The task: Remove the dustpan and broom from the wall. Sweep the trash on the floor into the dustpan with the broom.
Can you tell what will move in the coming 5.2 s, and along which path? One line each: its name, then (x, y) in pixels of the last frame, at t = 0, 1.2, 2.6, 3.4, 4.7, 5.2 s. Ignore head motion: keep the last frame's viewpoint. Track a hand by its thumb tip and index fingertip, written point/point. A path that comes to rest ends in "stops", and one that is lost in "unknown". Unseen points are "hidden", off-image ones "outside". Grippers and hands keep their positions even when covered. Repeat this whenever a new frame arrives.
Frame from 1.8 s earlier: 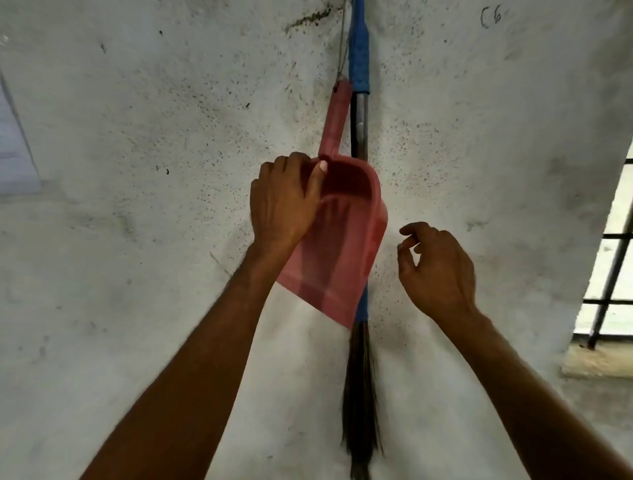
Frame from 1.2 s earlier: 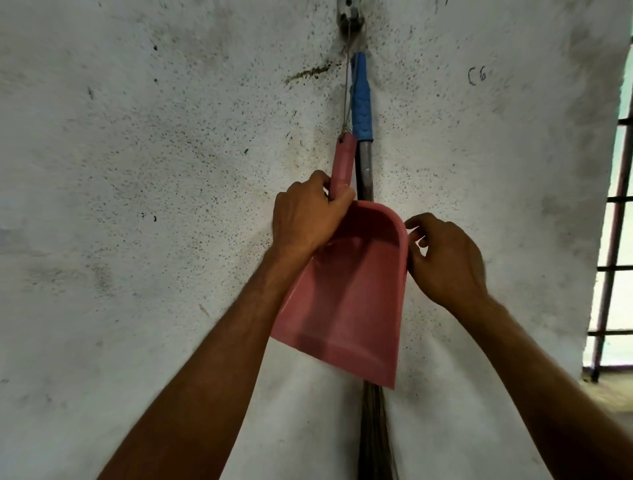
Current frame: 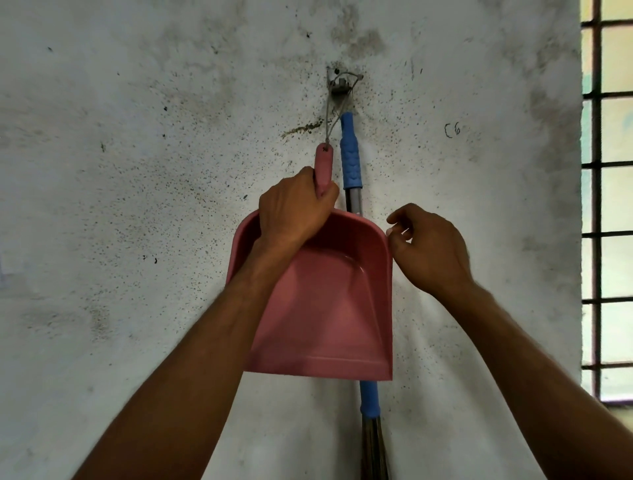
red plastic dustpan: (316, 292) (260, 434) (251, 357) outside hidden hidden
grass broom with blue handle: (356, 208) (356, 208) (346, 303) outside hidden hidden
left hand: (329, 179)/(315, 189) (294, 314)/(269, 296) (294, 228)/(275, 219) (267, 450)/(250, 429) unknown
right hand: (395, 227)/(390, 217) (355, 294)/(349, 286) (345, 209)/(356, 211) (330, 460)/(346, 444) unknown

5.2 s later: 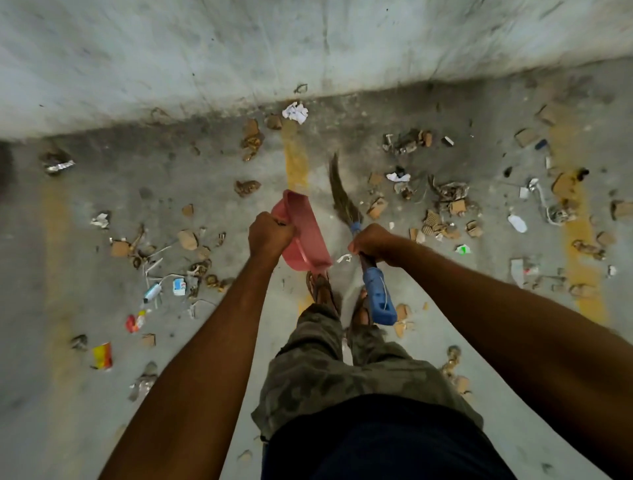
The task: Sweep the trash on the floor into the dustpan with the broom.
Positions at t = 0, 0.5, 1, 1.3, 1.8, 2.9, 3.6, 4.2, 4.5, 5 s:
red plastic dustpan: (302, 235) (289, 275) (285, 291) (299, 287) (293, 299) (201, 295) (4, 409) outside outside outside
grass broom with blue handle: (361, 242) (353, 268) (347, 278) (354, 279) (347, 279) (302, 273) (108, 343) outside outside outside
left hand: (299, 231)/(284, 234) (276, 277)/(273, 276) (271, 296)/(276, 304) (290, 295)/(287, 304) (286, 310)/(277, 320) (199, 315)/(204, 338) (18, 419)/(18, 442) outside outside outside
right hand: (356, 252)/(357, 248) (343, 296)/(349, 279) (346, 299)/(347, 303) (354, 301)/(354, 308) (346, 299)/(344, 305) (295, 305)/(295, 321) (95, 380)/(97, 404) outside outside outside

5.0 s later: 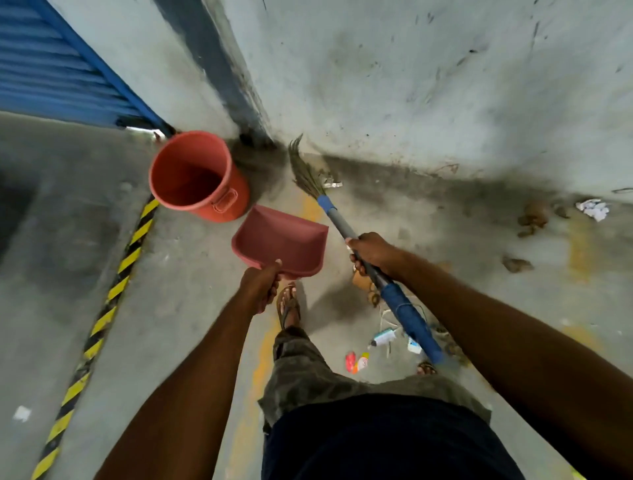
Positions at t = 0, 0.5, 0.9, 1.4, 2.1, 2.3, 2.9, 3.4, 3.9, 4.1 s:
red plastic dustpan: (281, 242) (241, 203) (219, 201) (193, 180) (208, 188) (209, 193) (174, 240) (116, 277) (62, 293) (53, 312)
grass broom with blue handle: (339, 223) (284, 203) (257, 215) (244, 194) (246, 220) (256, 256) (220, 307) (161, 332) (78, 332) (108, 363)
crumpled silver foil wrapper: (332, 183) (332, 183) (409, 173) (443, 209) (443, 209) (443, 209) (443, 209) hidden hidden hidden
orange-brown cardboard piece: (363, 278) (363, 278) (363, 278) (363, 278) (363, 278) (363, 278) (359, 292) (372, 358) stops
left hand: (280, 262)/(280, 279) (234, 221)/(227, 234) (207, 216)/(202, 234) (184, 192)/(183, 209) (196, 203)/(189, 214) (195, 207)/(187, 216) (155, 257)/(150, 266) (98, 292)/(92, 300) (47, 311)/(42, 316) (34, 331)/(31, 338)
right hand: (350, 242)/(352, 253) (283, 218)/(278, 219) (245, 237)/(240, 242) (232, 208)/(231, 213) (231, 241)/(231, 245) (238, 264)/(238, 271) (198, 312)/(198, 318) (146, 339)/(146, 345) (70, 351)/(69, 360) (88, 371)/(91, 378)

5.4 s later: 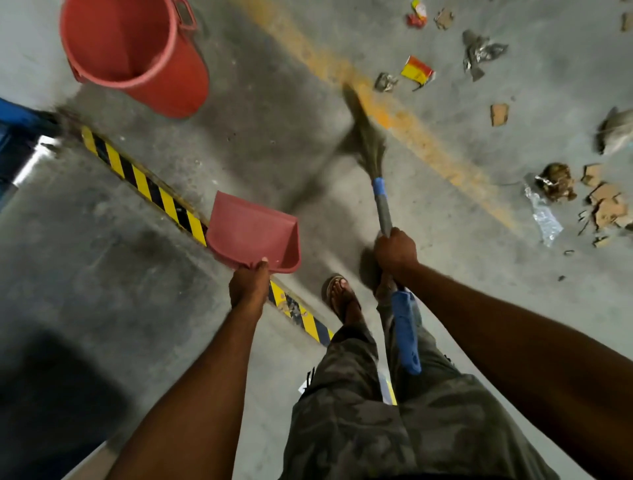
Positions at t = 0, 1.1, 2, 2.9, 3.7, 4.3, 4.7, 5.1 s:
red plastic dustpan: (253, 236) (356, 254) (447, 206) (436, 170) (520, 145) (545, 147) (553, 126) (597, 151)
grass broom with blue handle: (383, 210) (449, 319) (543, 252) (551, 189) (629, 142) (562, 251) (622, 172) (623, 257)
small brown cardboard square: (500, 114) (500, 114) (500, 114) outside (583, 55) (559, 56) stops
crumpled brown paper wad: (557, 181) (557, 181) (557, 181) (557, 181) (557, 181) (557, 181) (620, 61) (629, 8)
crumpled whitish bag: (616, 130) (616, 130) (616, 130) (616, 130) (616, 130) (616, 130) outside outside
left hand: (263, 260)/(259, 280) (361, 280)/(351, 296) (434, 231)/(426, 247) (426, 193)/(413, 212) (495, 170)/(483, 185) (515, 157)/(501, 163) (526, 140)/(510, 143) (563, 158)/(550, 160)
right hand: (380, 235)/(385, 242) (471, 344)/(469, 350) (537, 275)/(532, 285) (532, 209)/(516, 218) (596, 173)/(584, 177) (540, 243)/(526, 246) (588, 193)/(576, 196) (591, 254)/(578, 258)

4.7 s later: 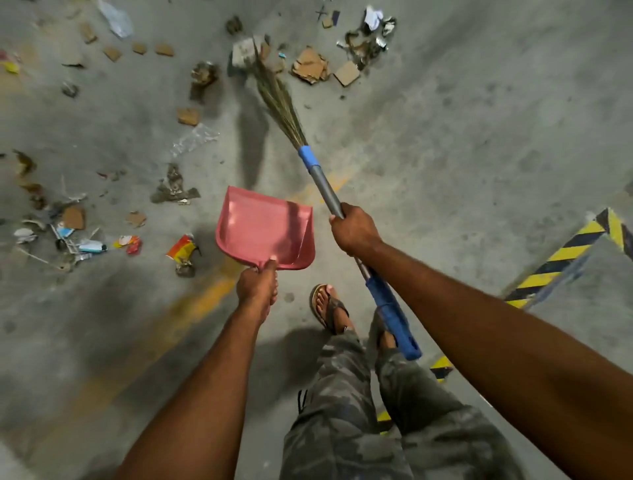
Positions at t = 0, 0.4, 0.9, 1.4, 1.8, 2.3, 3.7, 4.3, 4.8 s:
red plastic dustpan: (265, 230) (296, 192) (309, 129) (343, 88) (294, 72) (267, 134) (363, 40) outside outside
grass broom with blue handle: (320, 181) (404, 173) (357, 77) (426, 111) (344, 14) (345, 122) (439, 11) outside outside
crumpled brown paper wad: (203, 77) (154, 51) stops
crumpled whitish bag: (245, 52) (248, 24) hidden hidden hidden hidden hidden hidden hidden
tan cardboard square: (347, 73) (352, 55) outside (269, 22) stops
crumpled white paper: (373, 17) (373, 17) (373, 17) (373, 17) outside outside stops
left hand: (275, 256)/(276, 272) (298, 223)/(298, 239) (313, 162)/(312, 176) (338, 118)/(330, 139) (293, 102)/(285, 118) (270, 161)/(264, 181) (354, 71)/(345, 85) outside/(354, 16) outside
right hand: (337, 217)/(338, 217) (397, 205)/(398, 209) (372, 117)/(365, 118) (417, 130)/(416, 139) (361, 55)/(357, 58) (344, 149)/(345, 157) (436, 59)/(435, 54) outside outside

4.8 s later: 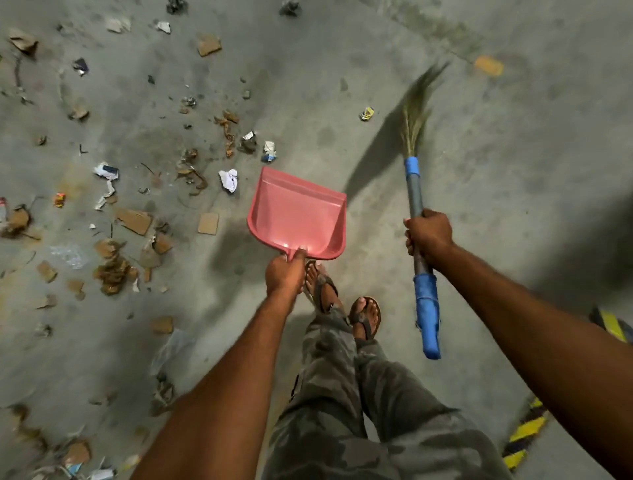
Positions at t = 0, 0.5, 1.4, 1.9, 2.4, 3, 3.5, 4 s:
red plastic dustpan: (297, 216) (237, 182) (231, 98) (204, 151) (188, 197) (187, 256) (198, 296) (224, 307)
grass broom with blue handle: (414, 193) (265, 140) (242, 23) (240, 92) (232, 108) (129, 147) (152, 216) (230, 203)
crumpled white paper: (228, 180) (228, 180) (228, 180) (228, 180) (228, 180) (138, 191) hidden hidden
left hand: (303, 241)/(300, 266) (247, 207)/(250, 230) (248, 124)/(258, 141) (226, 169)/(243, 186) (215, 215)/(237, 236) (216, 268)/(236, 282) (230, 303)/(250, 313) (258, 303)/(278, 304)
right hand: (403, 223)/(402, 223) (300, 177)/(294, 163) (276, 47)/(275, 47) (254, 111)/(258, 116) (246, 146)/(246, 151) (168, 177)/(168, 178) (182, 228)/(182, 228) (270, 180)/(258, 181)

